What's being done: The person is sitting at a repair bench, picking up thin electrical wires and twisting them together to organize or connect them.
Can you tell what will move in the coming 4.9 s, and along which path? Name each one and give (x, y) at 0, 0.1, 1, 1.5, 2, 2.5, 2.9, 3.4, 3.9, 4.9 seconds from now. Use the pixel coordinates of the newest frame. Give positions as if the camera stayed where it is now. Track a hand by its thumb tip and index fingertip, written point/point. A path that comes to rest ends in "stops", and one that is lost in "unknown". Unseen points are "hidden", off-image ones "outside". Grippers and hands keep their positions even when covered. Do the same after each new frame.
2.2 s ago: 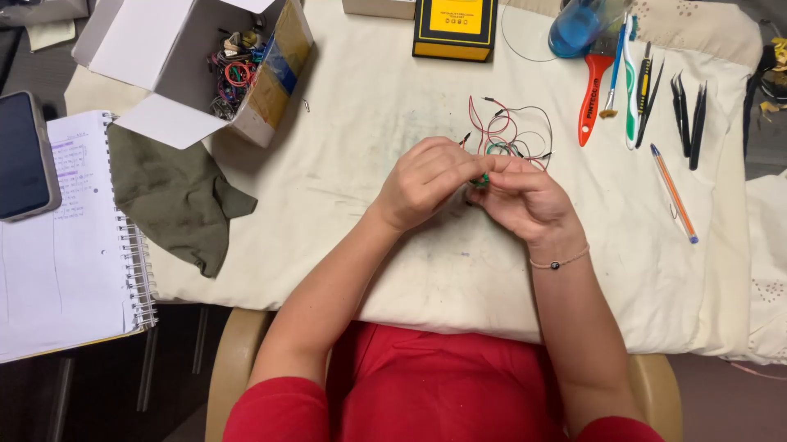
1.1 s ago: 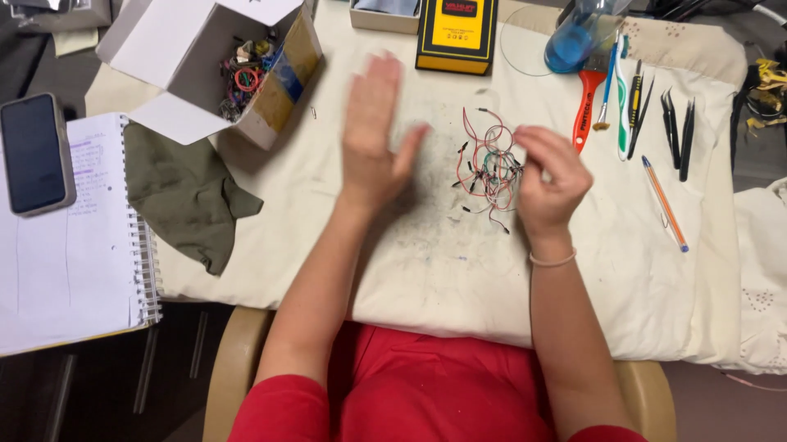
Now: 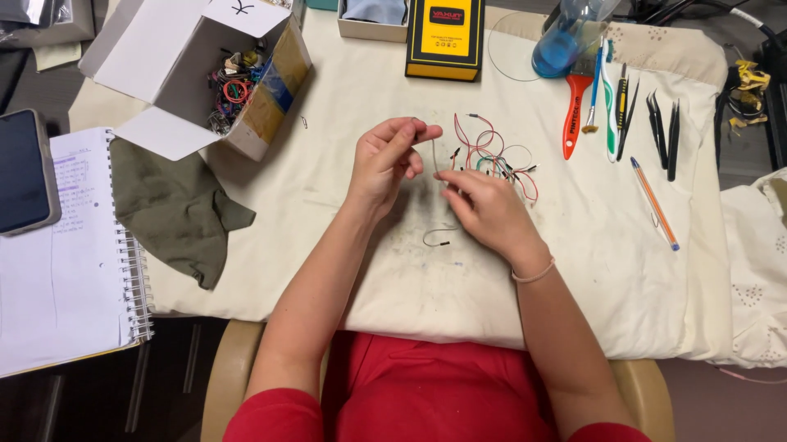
black jumper wire: (435, 166) (421, 166) (453, 187) (453, 177) (455, 180) (452, 173) (455, 181) (457, 169) (456, 164) (454, 157)
left hand: (412, 126)/(422, 127) (408, 122)/(413, 116) (429, 201)/(441, 204) (445, 156)/(453, 149) (442, 189)/(457, 189) (442, 167)/(452, 162) (452, 195)/(461, 189) (452, 175)/(455, 164) (449, 165)/(455, 157) (444, 153)/(447, 149)
right hand: (447, 190)/(438, 177) (439, 204)/(425, 188) (469, 166)/(463, 159) (473, 203)/(467, 203) (509, 150)/(497, 173) (462, 175)/(460, 173) (460, 169)/(453, 165) (457, 168)/(459, 160) (465, 165)/(462, 148) (470, 160)/(473, 161)

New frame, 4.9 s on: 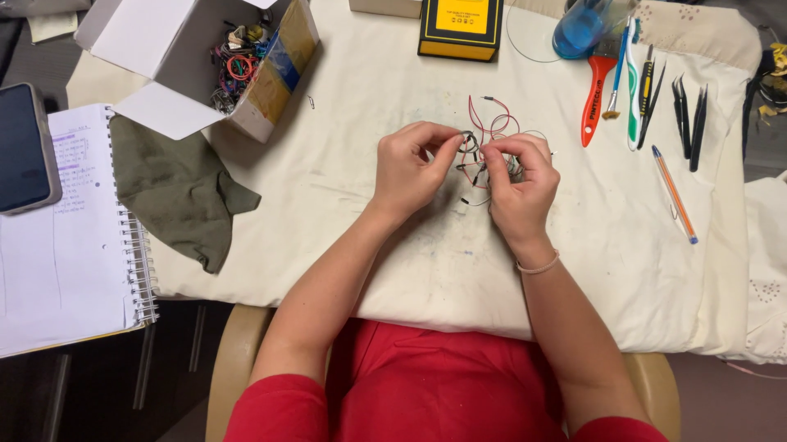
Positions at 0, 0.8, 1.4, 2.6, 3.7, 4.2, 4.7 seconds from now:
black jumper wire: (469, 142) (481, 145) (481, 143) (206, 55) hidden hidden hidden
maroon jumper wire: hidden hidden hidden hidden (521, 125) (429, 113) (503, 190)
left hand: (458, 138)/(461, 134) (475, 146)/(476, 141) (471, 141)/(473, 135) (202, 75)/(202, 72) (460, 156)/(456, 178) (358, 86)/(384, 63) (479, 208)/(493, 204)
right hand: (485, 146)/(488, 146) (483, 154)/(490, 131) (487, 155)/(512, 128) (560, 120)/(567, 134) (612, 114)/(596, 117) (508, 158)/(506, 167) (544, 185)/(529, 185)

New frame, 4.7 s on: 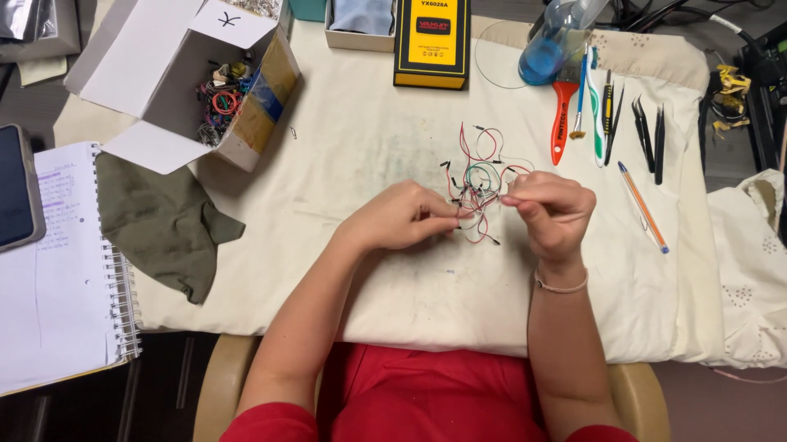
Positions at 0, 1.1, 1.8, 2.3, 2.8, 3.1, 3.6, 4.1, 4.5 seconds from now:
maroon jumper wire: (481, 206) (430, 172) (461, 193) (458, 192) (460, 194) (453, 186) (455, 176) stops
left hand: (459, 224)/(473, 220) (426, 174)/(446, 167) (456, 200)/(462, 214) (460, 200)/(469, 204) (459, 201)/(464, 208) (452, 185)/(457, 188) (452, 178)/(451, 172) stops
right hand: (517, 200)/(504, 201) (445, 189)/(433, 187) (464, 177)/(457, 174) (462, 181)/(459, 178) (459, 175)/(455, 169) (456, 184)/(453, 170) (458, 179)/(459, 166) (456, 180)/(454, 169) (471, 170)/(472, 164)

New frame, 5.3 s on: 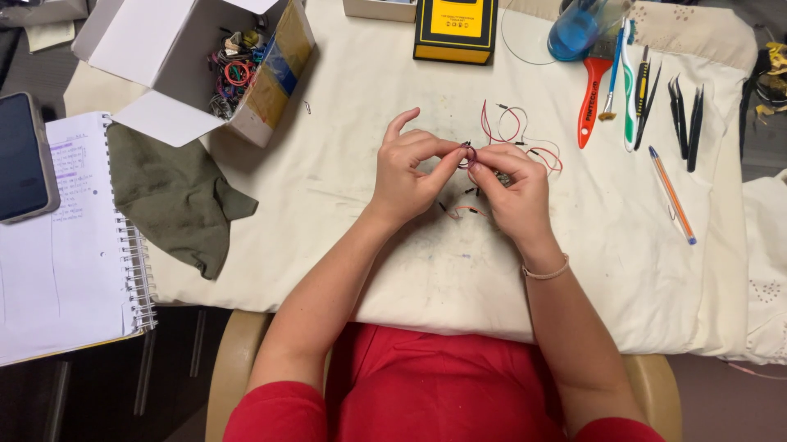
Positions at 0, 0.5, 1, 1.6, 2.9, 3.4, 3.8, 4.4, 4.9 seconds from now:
maroon jumper wire: (469, 157) (473, 160) (479, 152) (474, 155) (463, 141) (472, 150) (478, 151) stops
left hand: (464, 149)/(464, 151) (468, 153)/(468, 151) (473, 156)/(479, 149) (467, 152)/(481, 140) (455, 139)/(457, 134) (470, 156)/(469, 149) (471, 152)/(474, 147) (469, 158)/(471, 156) (469, 150)/(477, 147)
right hand: (469, 164)/(465, 152) (479, 159)/(489, 144) (484, 160)/(488, 142) (477, 161)/(494, 147) (482, 158)/(482, 157) (476, 164)/(479, 144) (480, 156)/(485, 146) (479, 152)/(483, 153) (501, 151)/(498, 151)

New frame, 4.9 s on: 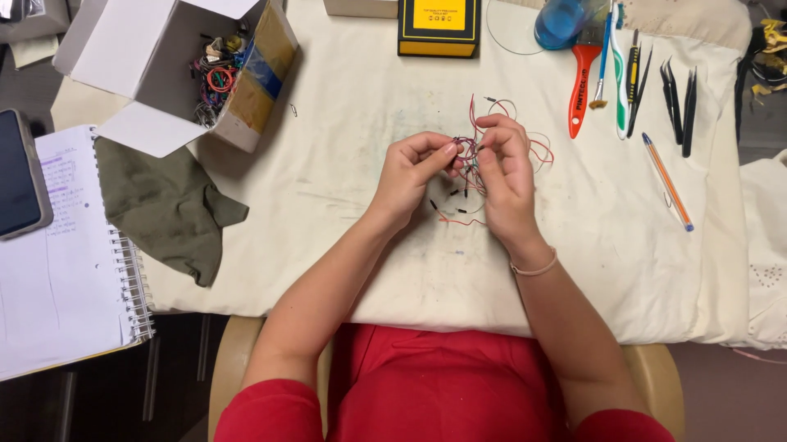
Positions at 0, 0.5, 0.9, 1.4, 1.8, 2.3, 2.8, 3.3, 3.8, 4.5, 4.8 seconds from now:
maroon jumper wire: (465, 149) (465, 142) (224, 60) hidden hidden hidden hidden hidden hidden hidden hidden
red jumper wire: (486, 122) (486, 122) (486, 122) (484, 128) (461, 127) (484, 105) (494, 95) (564, 95) (508, 111) (407, 110) (428, 152)
tangle of multicolored wires: (475, 173) (475, 173) (475, 173) (475, 173) (475, 173) (478, 182) (476, 181) (466, 175) (468, 190) (461, 195) (461, 195)
left hand: (455, 147)/(464, 144) (457, 145)/(461, 140) (231, 76)/(230, 70) (280, 62)/(231, 41) (449, 140)/(423, 75) (459, 153)/(451, 139) (472, 172)/(483, 159) (443, 144)/(442, 112) (464, 167)/(476, 167) (346, 94)/(355, 66) (425, 130)/(433, 113)
right hand: (487, 147)/(483, 147) (498, 135)/(492, 126) (502, 135)/(500, 137) (482, 133)/(493, 131) (466, 149)/(453, 152) (503, 141)/(515, 137) (502, 152)/(518, 101) (590, 112)/(595, 86) (539, 129)/(544, 124) (493, 162)/(473, 151) (489, 176)/(463, 183)

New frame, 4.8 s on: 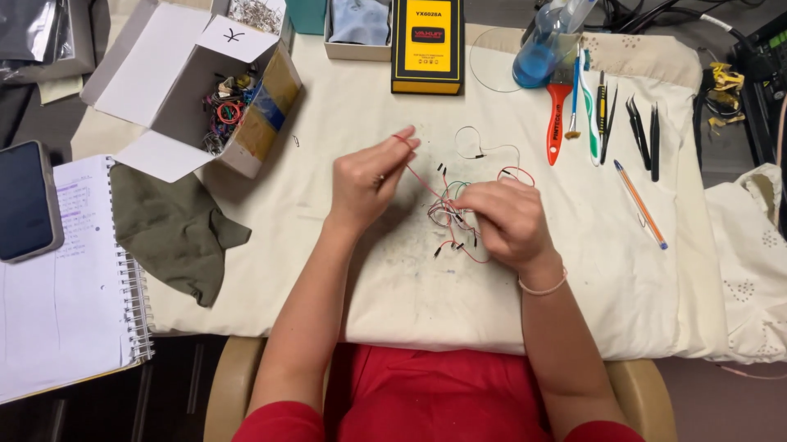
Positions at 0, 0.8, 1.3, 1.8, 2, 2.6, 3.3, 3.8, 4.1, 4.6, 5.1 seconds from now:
red jumper wire: (418, 177) (407, 168) (444, 197) (436, 160) (449, 178) (448, 183) (442, 183) (444, 173) (449, 170) (448, 173) (444, 176)
left hand: (415, 158)/(422, 142) (401, 150)/(406, 138) (437, 190)/(449, 207) (437, 172)/(446, 170) (439, 181)/(450, 180) (444, 188)/(453, 195) (445, 193)/(446, 188) (450, 172)/(446, 170) (445, 173)/(449, 164) (440, 173)/(443, 169) (440, 175)/(441, 168)
right hand: (474, 197)/(450, 204) (429, 200)/(424, 199) (466, 165)/(464, 161) (441, 186)/(439, 184) (458, 173)/(456, 171) (452, 178)/(442, 178) (446, 183)/(439, 181) (453, 175)/(448, 173) (458, 171)/(454, 169) (460, 171)/(458, 158) (434, 192)/(455, 154)

